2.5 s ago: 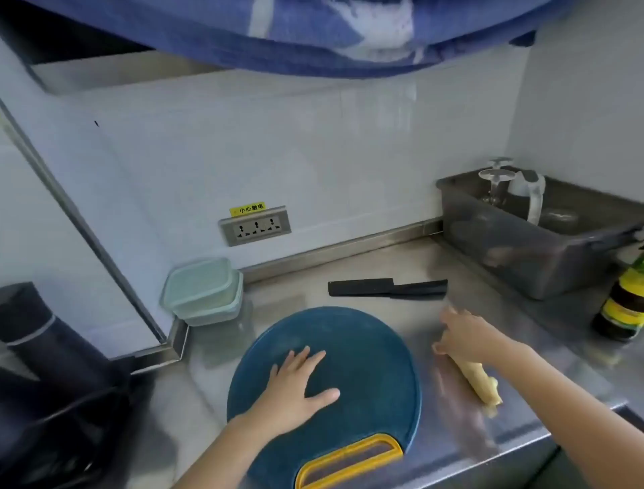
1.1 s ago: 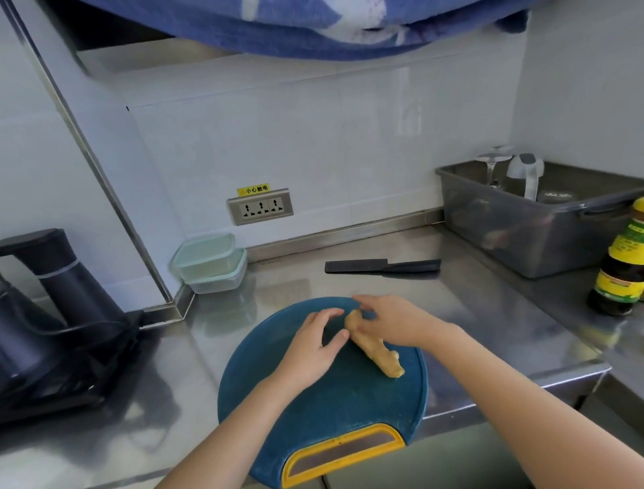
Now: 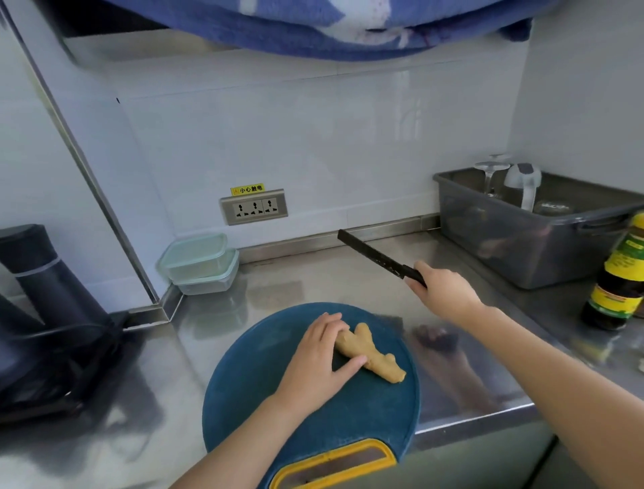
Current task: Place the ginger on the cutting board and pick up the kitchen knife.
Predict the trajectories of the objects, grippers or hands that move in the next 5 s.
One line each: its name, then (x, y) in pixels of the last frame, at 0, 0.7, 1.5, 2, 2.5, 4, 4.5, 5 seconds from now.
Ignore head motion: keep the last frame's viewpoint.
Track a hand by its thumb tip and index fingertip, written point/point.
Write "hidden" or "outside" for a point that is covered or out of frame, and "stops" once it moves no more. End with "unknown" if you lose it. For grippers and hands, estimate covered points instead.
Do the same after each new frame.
black kitchen knife: (394, 266) (433, 344) (439, 351) (444, 354) (443, 355) (440, 361) (423, 365) (417, 371)
left hand: (365, 355)/(353, 325) (365, 359)/(351, 340) (363, 359)/(351, 342) (361, 359)/(349, 339) (363, 363)/(350, 339) (362, 362)/(347, 342) (369, 367)/(349, 345) (370, 369)/(347, 344)
right hand: (408, 278)/(417, 280) (448, 344)/(469, 361) (453, 351)/(480, 376) (455, 352)/(487, 375) (454, 357)/(485, 375) (447, 364)/(472, 383) (419, 362)/(438, 371) (414, 371)/(434, 379)

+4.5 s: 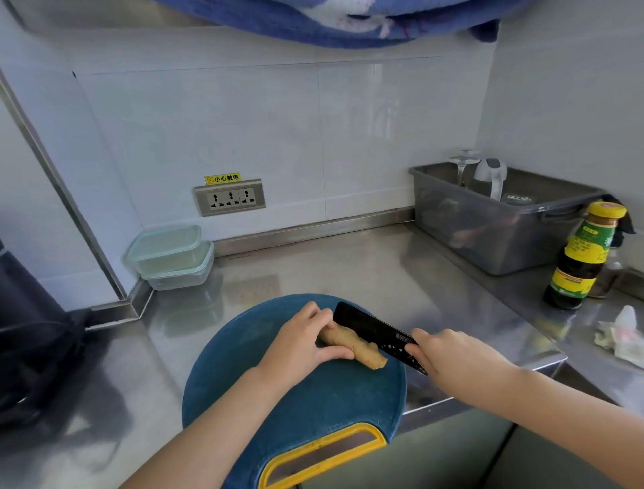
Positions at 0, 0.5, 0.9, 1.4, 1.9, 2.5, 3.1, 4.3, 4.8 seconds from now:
black kitchen knife: (406, 348) (401, 353) (390, 354) (401, 354) (395, 352) (413, 363) (401, 360) (409, 370) (385, 348)
right hand: (404, 345)/(421, 352) (400, 353)/(418, 360) (395, 362)/(405, 362) (400, 342)/(415, 360) (397, 350)/(408, 361) (413, 361)/(426, 370) (401, 362)/(415, 369) (411, 373)/(427, 382) (389, 348)/(390, 352)

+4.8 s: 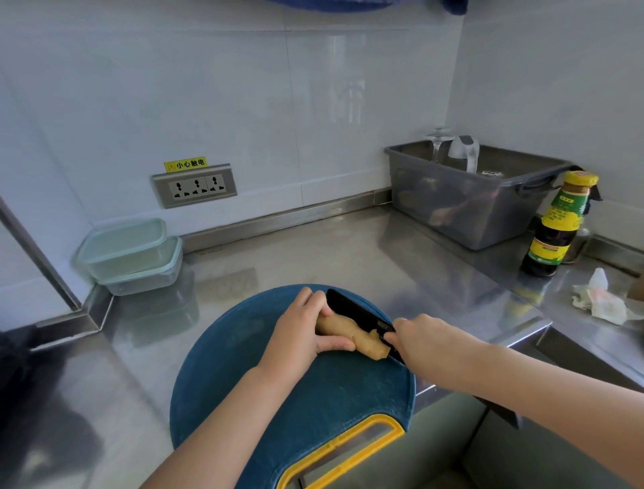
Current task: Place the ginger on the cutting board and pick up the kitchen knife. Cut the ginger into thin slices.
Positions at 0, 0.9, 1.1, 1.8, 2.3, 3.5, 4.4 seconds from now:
ginger root: (353, 336) (350, 337) (355, 349) (330, 359) (283, 370) (291, 352) (290, 347)
black kitchen knife: (384, 332) (443, 314) (453, 325) (433, 336) (340, 337) (335, 343) (320, 341)
left hand: (359, 346)/(329, 319) (346, 343)/(340, 315) (334, 337)/(361, 330) (337, 336)/(338, 312) (298, 366)/(303, 313) (310, 330)/(294, 332) (306, 331)/(297, 337)
right hand: (389, 332)/(389, 336) (436, 309)/(450, 322) (445, 320)/(462, 333) (438, 332)/(446, 340) (346, 335)/(354, 332) (335, 345)/(347, 351) (327, 348)/(329, 362)

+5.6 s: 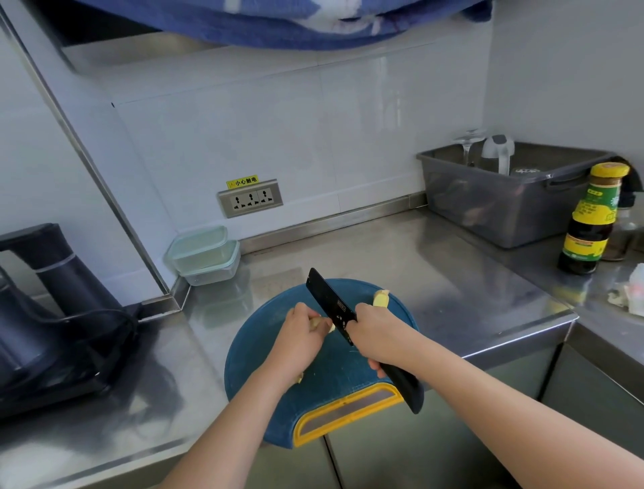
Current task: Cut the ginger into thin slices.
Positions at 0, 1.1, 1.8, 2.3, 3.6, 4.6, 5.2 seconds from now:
ginger root: (317, 331) (310, 331) (313, 349) (313, 353) (290, 377) (306, 354) (306, 355)
black kitchen knife: (348, 323) (335, 320) (343, 317) (341, 318) (324, 322) (333, 326) (333, 326)
left hand: (328, 314)/(321, 314) (326, 314)/(321, 318) (324, 313)/(316, 318) (324, 315)/(317, 323) (318, 314)/(312, 322) stops
right hand: (350, 325)/(351, 329) (341, 328)/(342, 339) (347, 322)/(345, 323) (346, 323)/(345, 331) (328, 335)/(326, 348) (339, 330)/(337, 339) (338, 332)/(336, 336)

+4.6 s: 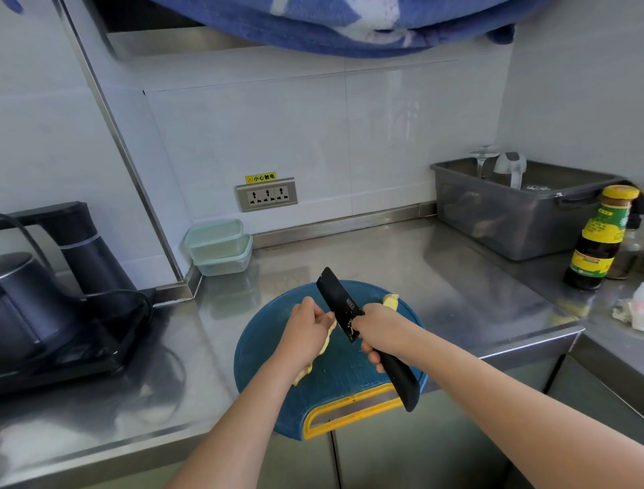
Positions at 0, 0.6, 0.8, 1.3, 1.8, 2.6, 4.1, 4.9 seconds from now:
ginger root: (321, 348) (321, 349) (322, 348) (314, 359) (307, 370) (317, 351) (318, 350) (312, 358)
black kitchen knife: (352, 321) (352, 321) (353, 320) (345, 320) (335, 317) (346, 316) (343, 315) (336, 317)
right hand: (358, 325)/(356, 333) (357, 327)/(355, 331) (358, 326)/(359, 338) (351, 328)/(347, 338) (344, 330)/(341, 344) (351, 322)/(353, 332) (351, 324)/(350, 336) (341, 326)/(338, 336)

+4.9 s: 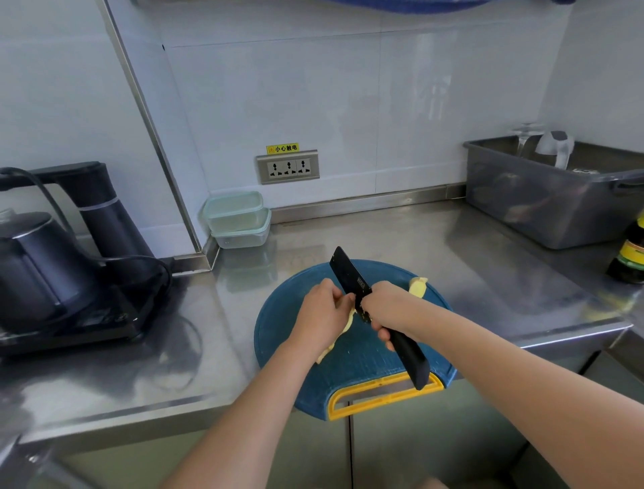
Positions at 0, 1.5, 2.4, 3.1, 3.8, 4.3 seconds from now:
ginger root: (334, 338) (332, 340) (342, 317) (335, 310) (340, 319) (340, 323)
black kitchen knife: (363, 296) (362, 303) (373, 312) (363, 302) (374, 311) (372, 304)
right hand: (368, 306)/(365, 317) (371, 317)/(367, 328) (377, 324)/(377, 334) (365, 321)/(359, 331) (380, 325)/(377, 335) (373, 314)/(369, 318)

